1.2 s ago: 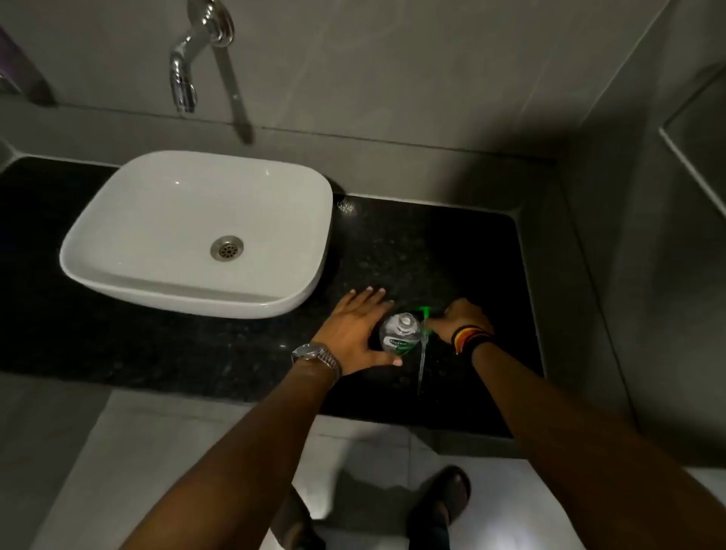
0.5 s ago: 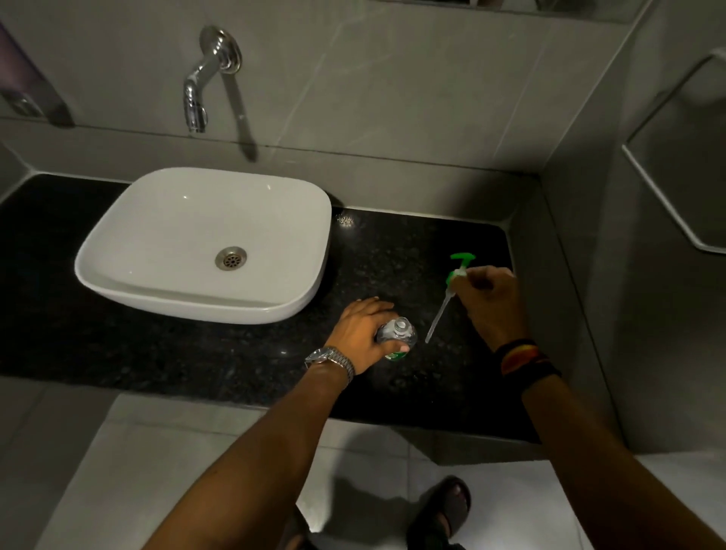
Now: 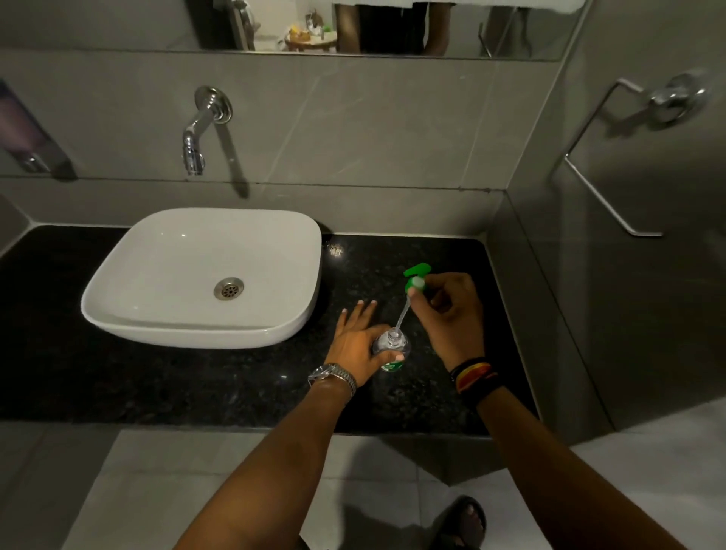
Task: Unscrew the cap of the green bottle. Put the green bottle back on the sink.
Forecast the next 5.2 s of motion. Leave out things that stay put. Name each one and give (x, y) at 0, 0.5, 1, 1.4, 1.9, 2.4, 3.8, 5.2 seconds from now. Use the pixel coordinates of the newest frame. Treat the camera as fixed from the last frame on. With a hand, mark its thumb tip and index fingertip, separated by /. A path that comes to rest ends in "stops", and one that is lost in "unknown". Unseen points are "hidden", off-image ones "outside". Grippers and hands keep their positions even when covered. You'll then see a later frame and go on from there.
green pump cap with dip tube: (414, 288) (394, 329) stops
right hand: (413, 289)/(421, 290) (391, 340)/(400, 317) (387, 340)/(397, 324) (385, 341)/(397, 324) (384, 339)/(404, 330) (385, 344)/(394, 321) (386, 343)/(396, 329) (388, 334)/(396, 328)

